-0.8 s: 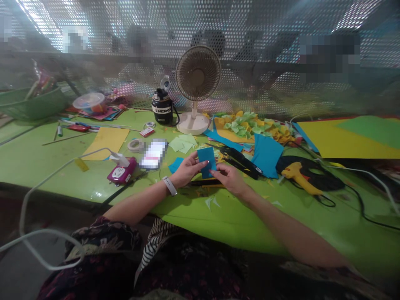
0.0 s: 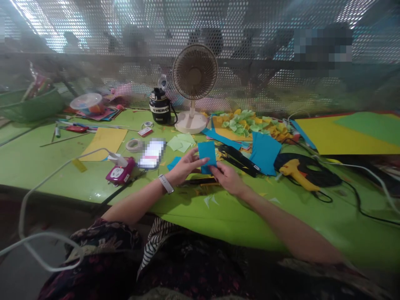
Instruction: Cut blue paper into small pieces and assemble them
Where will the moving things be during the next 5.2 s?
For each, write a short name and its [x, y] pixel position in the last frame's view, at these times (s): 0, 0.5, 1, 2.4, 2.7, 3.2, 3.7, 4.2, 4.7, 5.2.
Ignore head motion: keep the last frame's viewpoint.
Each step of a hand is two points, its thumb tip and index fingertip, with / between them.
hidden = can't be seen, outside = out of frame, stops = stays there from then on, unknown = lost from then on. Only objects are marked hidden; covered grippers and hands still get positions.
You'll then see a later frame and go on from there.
blue paper piece: [207, 156] [208, 153] [205, 150] [189, 147] [190, 147] [192, 150] [190, 148] [192, 150] [193, 152] [196, 156]
yellow and black utility knife: [204, 182] [204, 182] [204, 182] [246, 148] [234, 151] [229, 157] [225, 158] [226, 158] [222, 164] [212, 177]
left hand: [208, 160]/[208, 150] [211, 171]/[209, 172] [209, 167]/[207, 168] [188, 139]/[187, 143] [190, 140]/[187, 144] [192, 143]/[191, 146] [191, 142]/[190, 146] [193, 143]/[192, 148] [195, 144]/[193, 148] [200, 151]/[198, 153]
right hand: [208, 166]/[212, 174] [208, 165]/[220, 174] [208, 166]/[216, 172] [245, 154]/[237, 144] [239, 156]/[232, 148] [232, 160]/[224, 153] [229, 162]/[220, 154] [227, 162]/[219, 154] [224, 166]/[217, 161] [214, 173]/[207, 163]

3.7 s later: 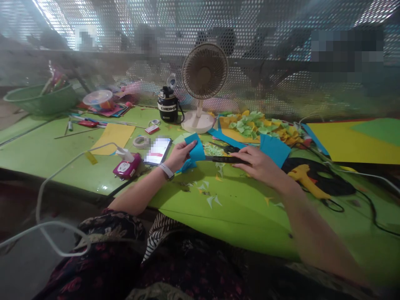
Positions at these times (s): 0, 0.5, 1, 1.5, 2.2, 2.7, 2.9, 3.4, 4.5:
blue paper piece: [196, 148] [197, 149] [199, 152] [201, 156] [210, 155] [210, 161] [212, 158] [214, 161] [214, 165]
yellow and black utility knife: [231, 159] [232, 159] [228, 165] [217, 177] stops
left hand: [197, 141]/[196, 145] [200, 142]/[197, 147] [201, 144]/[199, 148] [206, 150]/[203, 153] [207, 156]/[203, 156] unknown
right hand: [235, 163]/[226, 155] [233, 163]/[225, 155] [230, 167]/[222, 162] [219, 173]/[212, 163] [225, 162]/[219, 159] [220, 172]/[212, 168] [218, 169]/[216, 171] [219, 165]/[222, 170] [220, 163]/[224, 167]

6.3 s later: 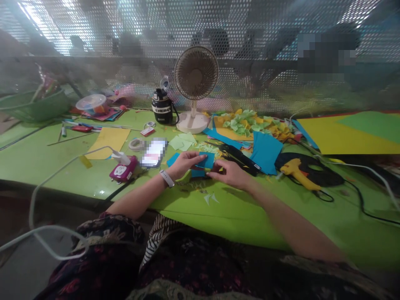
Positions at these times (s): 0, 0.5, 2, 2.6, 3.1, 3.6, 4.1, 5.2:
blue paper piece: [206, 160] [197, 149] [198, 150] [199, 152] [198, 151] [185, 148] [176, 161] hidden
blue paper piece: [198, 173] [198, 173] [198, 173] [198, 173] [198, 173] [198, 173] [198, 173] [202, 161]
yellow and black utility knife: [211, 175] [213, 175] [219, 157] [219, 159] [216, 160] [219, 166] [247, 175] [247, 175]
left hand: [206, 156]/[202, 160] [196, 144]/[192, 148] [198, 146]/[192, 153] [198, 148]/[192, 155] [199, 147]/[192, 155] [189, 143]/[180, 147] [178, 157]/[170, 159] [204, 153]/[204, 158]
right hand: [207, 174]/[213, 174] [211, 179]/[211, 175] [223, 160]/[217, 154] [223, 162]/[215, 156] [219, 164]/[213, 159] [224, 170]/[218, 167] [203, 177]/[200, 163] [211, 172]/[203, 168]

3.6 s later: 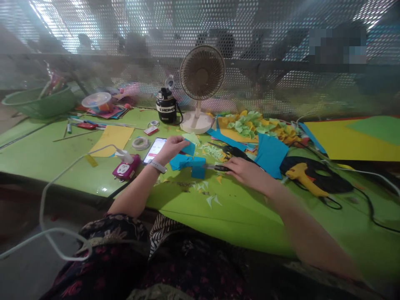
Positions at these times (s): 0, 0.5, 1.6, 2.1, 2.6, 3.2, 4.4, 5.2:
blue paper piece: [188, 148] [179, 161] hidden hidden hidden hidden hidden hidden
blue paper piece: [198, 168] [198, 168] [206, 164] [214, 164] [214, 164] [215, 165] [214, 163] [220, 160]
yellow and black utility knife: [223, 168] [254, 179] stops
left hand: [192, 143]/[183, 147] [181, 157]/[172, 159] [207, 154]/[207, 159] [212, 160]/[214, 163] [214, 167]/[218, 165] [215, 168]/[218, 165] [214, 172]/[213, 162] [211, 168]/[211, 157]
right hand: [227, 172]/[221, 169] [206, 178]/[203, 164] [214, 173]/[207, 169] [216, 164]/[221, 168] [215, 164]/[220, 168] [215, 163]/[223, 166] [213, 166]/[219, 175] [218, 160]/[226, 172]

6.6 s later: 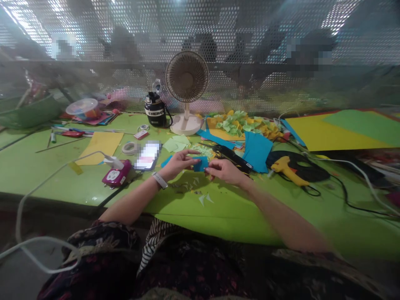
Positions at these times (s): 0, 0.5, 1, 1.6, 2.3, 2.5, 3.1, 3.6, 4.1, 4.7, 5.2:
blue paper piece: [201, 163] [195, 156] [191, 151] [192, 152] [192, 153] [193, 153] [193, 155] [193, 154] [194, 155] [176, 160] [174, 163]
yellow and black utility knife: [224, 169] [218, 167] [221, 152] [221, 155] [219, 155] [218, 156] [215, 160] [215, 161] [211, 163] [206, 178] [216, 179]
left hand: [200, 160]/[199, 155] [195, 153]/[192, 148] [190, 148]/[188, 143] [190, 148]/[189, 145] [191, 150]/[191, 146] [192, 150]/[191, 147] [194, 152]/[193, 149] [193, 150]/[192, 147] [194, 151]/[193, 148] [179, 155]/[178, 153] [173, 161]/[170, 155]
right hand: [203, 170]/[209, 173] [224, 173]/[224, 172] [226, 156]/[219, 149] [225, 158]/[217, 151] [223, 158]/[217, 152] [223, 158]/[215, 152] [219, 162]/[211, 157] [218, 163]/[210, 157] [215, 165]/[206, 160] [213, 179]/[206, 178] [201, 171]/[193, 166]

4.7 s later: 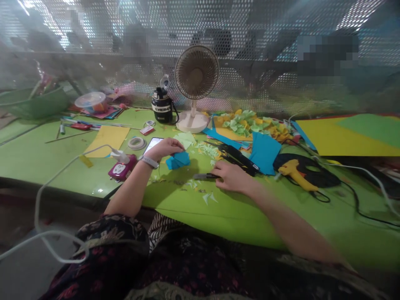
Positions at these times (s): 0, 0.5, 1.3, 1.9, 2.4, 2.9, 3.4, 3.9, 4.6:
yellow and black utility knife: [211, 177] [223, 179] [223, 179] [223, 179] [223, 179] [223, 179] [223, 179] [223, 179] hidden
larger blue paper sheet: hidden hidden hidden [264, 150] [264, 150] [264, 150] [264, 150] [264, 151] [224, 164]
left hand: [185, 152]/[184, 151] [178, 158]/[175, 152] [179, 171]/[181, 157] [179, 161]/[180, 153] [193, 166]/[195, 153] [199, 167]/[201, 156] [200, 169]/[203, 160] [202, 170]/[203, 160] [204, 146]/[215, 167]
right hand: [217, 178]/[210, 177] [206, 170]/[199, 164] [209, 168]/[205, 165] [263, 172]/[258, 164] [266, 165]/[261, 166] [266, 169]/[263, 168] [266, 172]/[263, 172] [268, 172]/[264, 173] [216, 180]/[214, 180]

